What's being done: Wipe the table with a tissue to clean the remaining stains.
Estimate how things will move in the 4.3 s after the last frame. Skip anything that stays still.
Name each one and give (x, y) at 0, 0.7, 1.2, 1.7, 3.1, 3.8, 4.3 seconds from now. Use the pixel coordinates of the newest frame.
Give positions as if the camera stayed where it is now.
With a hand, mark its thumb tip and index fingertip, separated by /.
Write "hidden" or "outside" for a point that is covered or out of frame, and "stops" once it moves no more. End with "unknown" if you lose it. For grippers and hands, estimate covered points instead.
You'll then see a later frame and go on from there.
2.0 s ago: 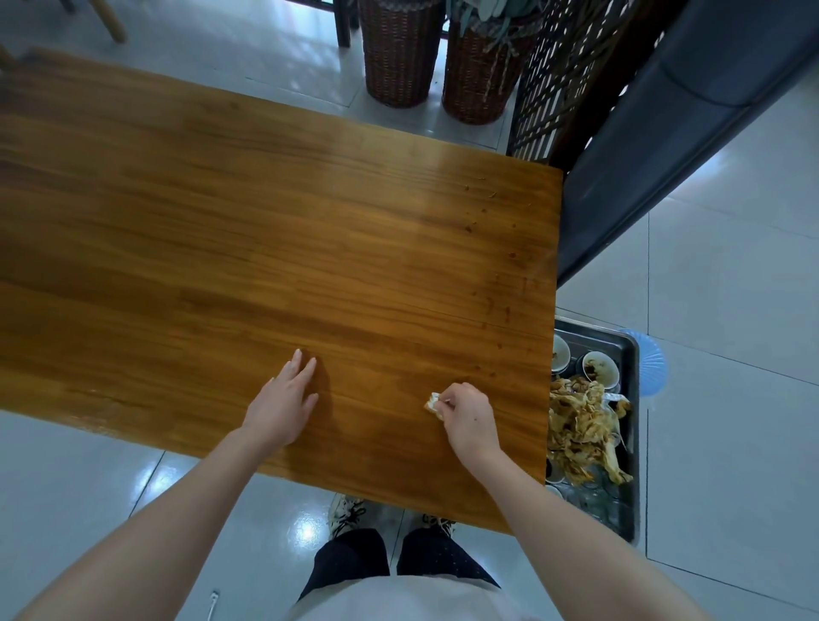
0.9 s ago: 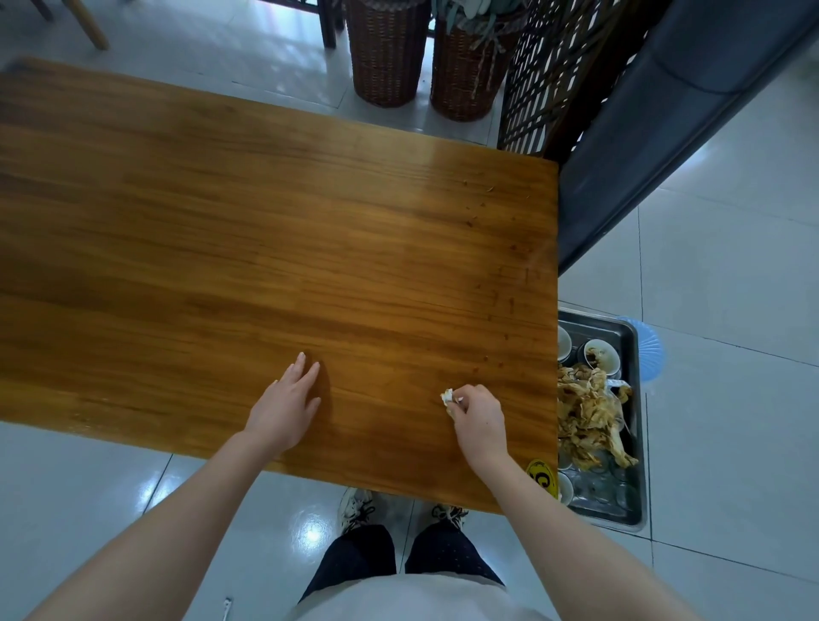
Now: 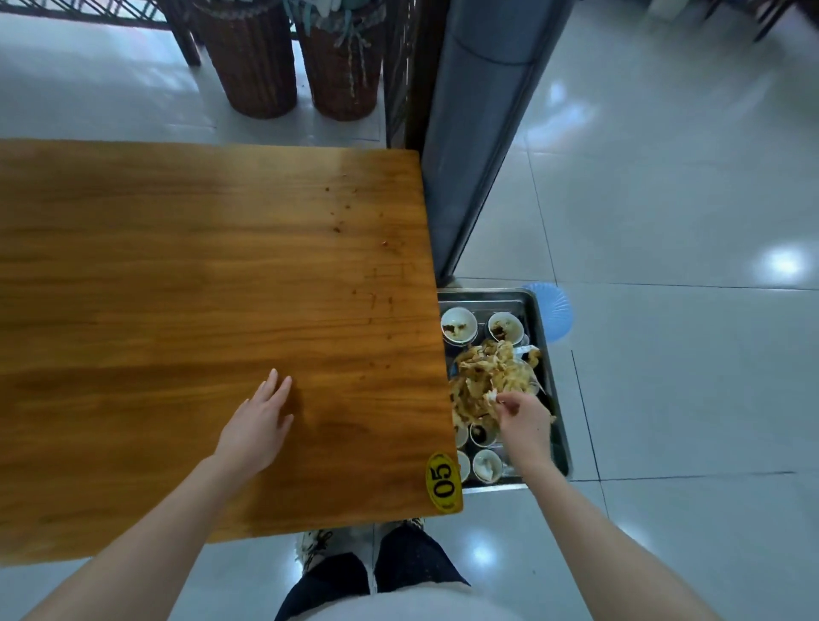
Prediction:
left hand: (292, 410)/(286, 370) (321, 398)/(310, 359) (223, 433)/(202, 389) outside outside outside outside
right hand: (498, 404)/(495, 399) (526, 377)/(516, 372) (433, 372)/(423, 365) (245, 423)/(238, 409) outside outside outside

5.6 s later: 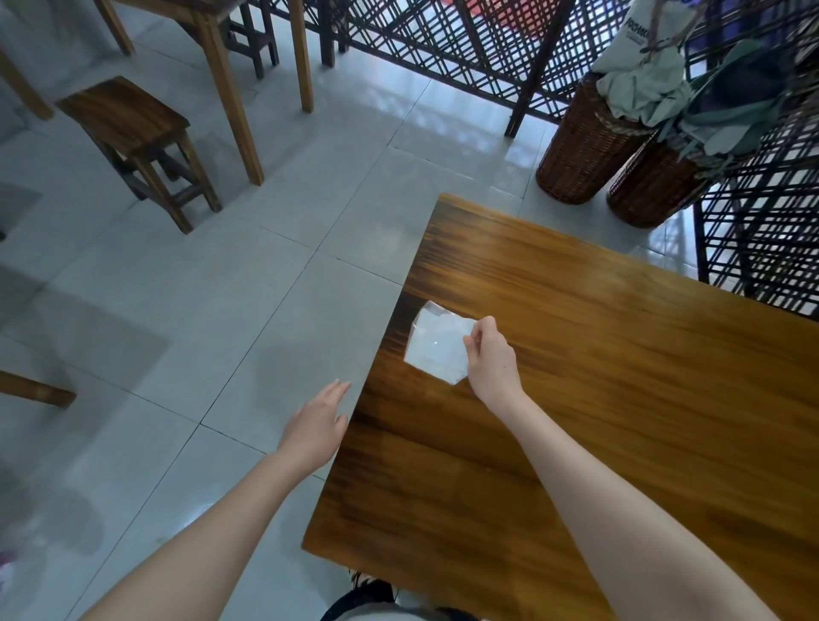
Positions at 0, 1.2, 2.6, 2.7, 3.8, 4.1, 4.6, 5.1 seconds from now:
plastic pack of white tissues: (439, 343) (429, 368) (465, 355) (469, 351) (469, 351) (469, 351) hidden hidden
white tissue sheet: hidden hidden (484, 320) (493, 320) outside outside outside outside
left hand: (346, 407)/(347, 374) (338, 427)/(337, 390) (358, 420)/(358, 382) (363, 417)/(365, 380) (655, 546)/(662, 505) (731, 584)/(737, 543) (793, 584)/(809, 554) (803, 572)/(810, 540)
right hand: (467, 336)/(470, 336) (452, 344)/(455, 339) (520, 293)/(510, 312) (530, 297)/(523, 312) outside outside outside outside

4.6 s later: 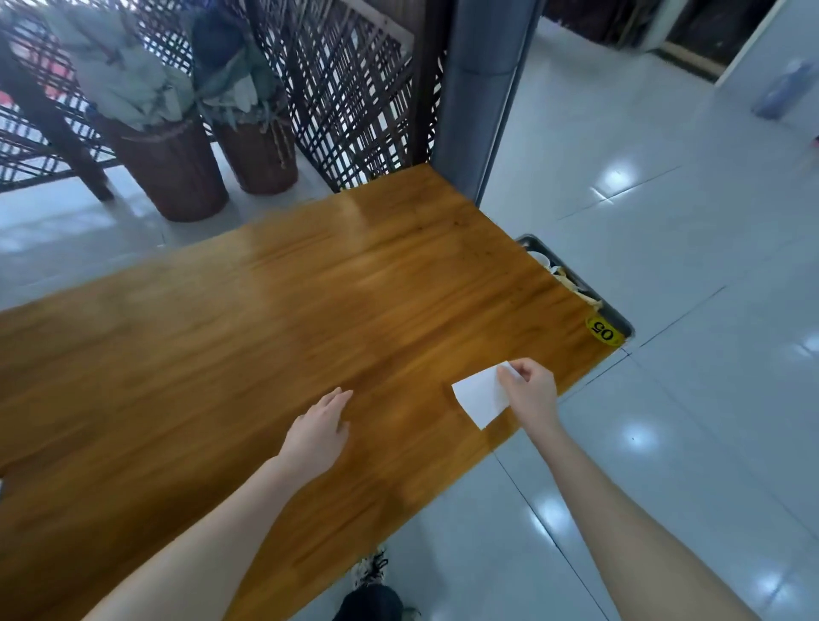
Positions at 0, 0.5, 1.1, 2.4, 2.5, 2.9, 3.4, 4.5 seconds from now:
white tissue sheet: (484, 394) (477, 372) (470, 369) (524, 308) (528, 296) (495, 305) (502, 293) (502, 287)
left hand: (345, 419)/(350, 385) (366, 395)/(365, 365) (407, 385)/(393, 361) (435, 337)/(421, 318) (439, 336)/(424, 316) (451, 323)/(434, 306) (448, 317)/(429, 301) (441, 312)/(421, 290)
right hand: (502, 367)/(499, 373) (501, 356)/(501, 353) (472, 372)/(457, 362) (534, 302)/(526, 306) (535, 290)/(533, 295) (505, 301)/(499, 310) (518, 294)/(505, 290) (514, 282)/(508, 288)

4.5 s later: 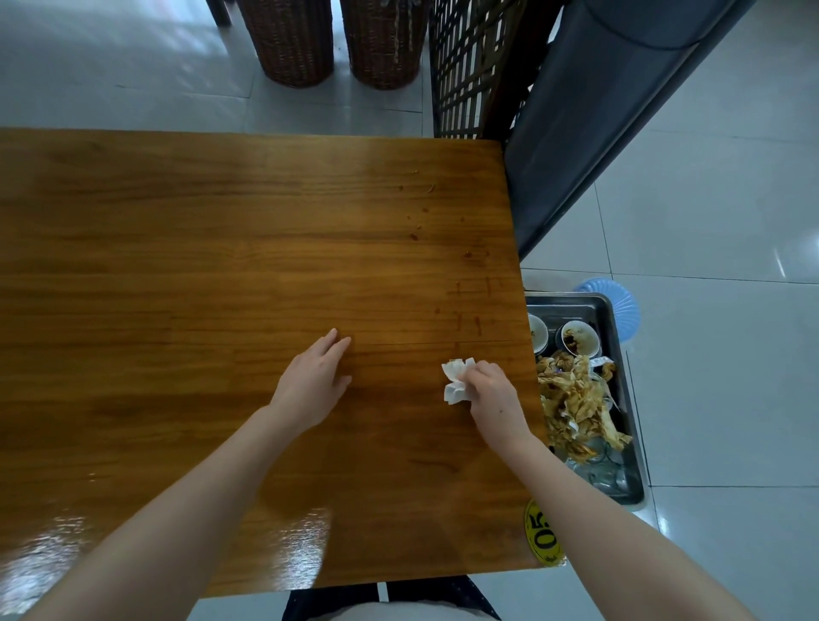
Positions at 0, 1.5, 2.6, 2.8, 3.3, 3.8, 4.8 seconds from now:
white tissue sheet: (458, 380) (410, 361) (432, 304) (474, 295) (465, 277) (475, 315) (489, 354)
left hand: (348, 373)/(346, 328) (358, 345)/(381, 284) stops
right hand: (477, 384)/(465, 385) (421, 369)/(413, 359) (443, 308)/(435, 307) (488, 297)/(481, 297) (478, 275)/(471, 277) (491, 323)/(483, 316) (507, 358)/(499, 356)

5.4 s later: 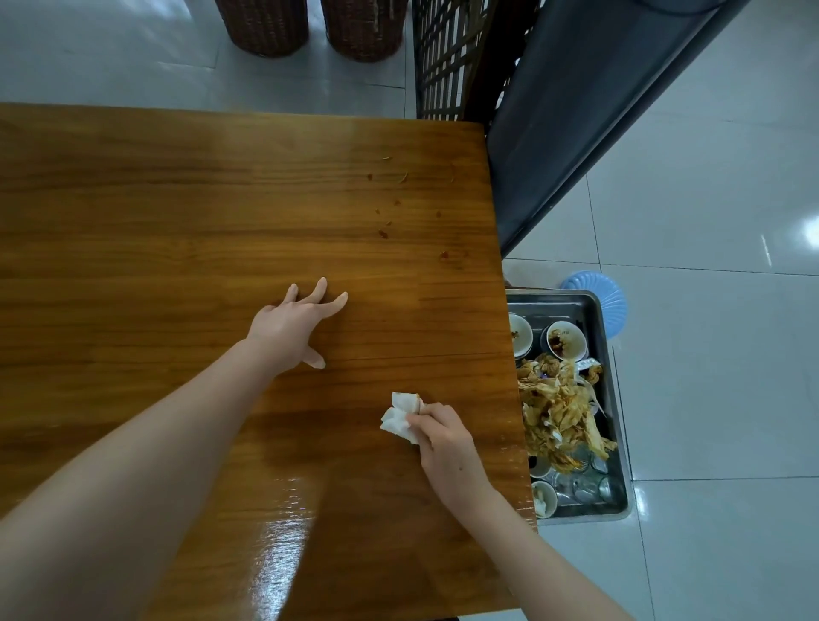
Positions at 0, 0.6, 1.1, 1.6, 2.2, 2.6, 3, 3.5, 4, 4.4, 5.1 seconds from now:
white tissue sheet: (402, 417) (429, 329) (427, 327) (443, 298) (438, 310) (461, 250) (427, 267) (442, 226) (372, 246) (398, 192) (405, 170)
left hand: (314, 364)/(343, 289) (314, 364)/(345, 289) (315, 362)/(344, 289) (314, 362)/(344, 289) (315, 362)/(343, 288) (315, 362)/(343, 288) (318, 356)/(344, 288) (326, 297)/(339, 224) stops
right hand: (411, 435)/(407, 427) (446, 334)/(436, 317) (455, 356)/(422, 331) (446, 290)/(444, 295) (443, 305)/(438, 306) (464, 241)/(463, 242) (436, 263)/(432, 262) (449, 221)/(445, 218) (383, 237)/(374, 237) (408, 186)/(401, 179) (410, 162)/(408, 161)

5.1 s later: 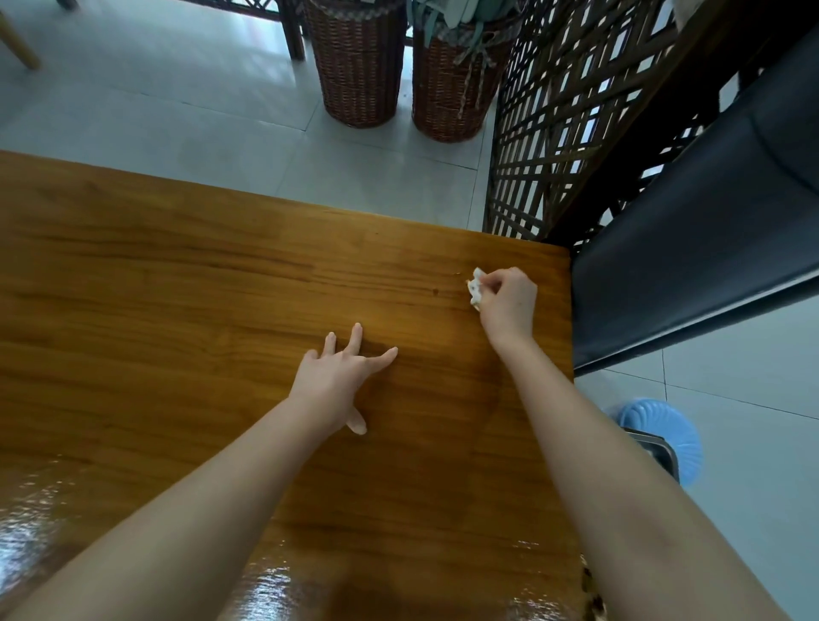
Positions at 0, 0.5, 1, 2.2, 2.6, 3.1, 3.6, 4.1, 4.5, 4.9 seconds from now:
white tissue sheet: (476, 289) (426, 292) (459, 290) (512, 307) (534, 290) (521, 345) (522, 309) (519, 311) (513, 339) (525, 296)
right hand: (483, 283)/(481, 280) (433, 285)/(426, 285) (467, 287)/(460, 283) (519, 300)/(512, 298) (542, 282)/(539, 280) (528, 340)/(526, 333) (529, 298)/(531, 287) (522, 312)/(517, 300) (521, 337)/(513, 337) (530, 291)/(527, 290)

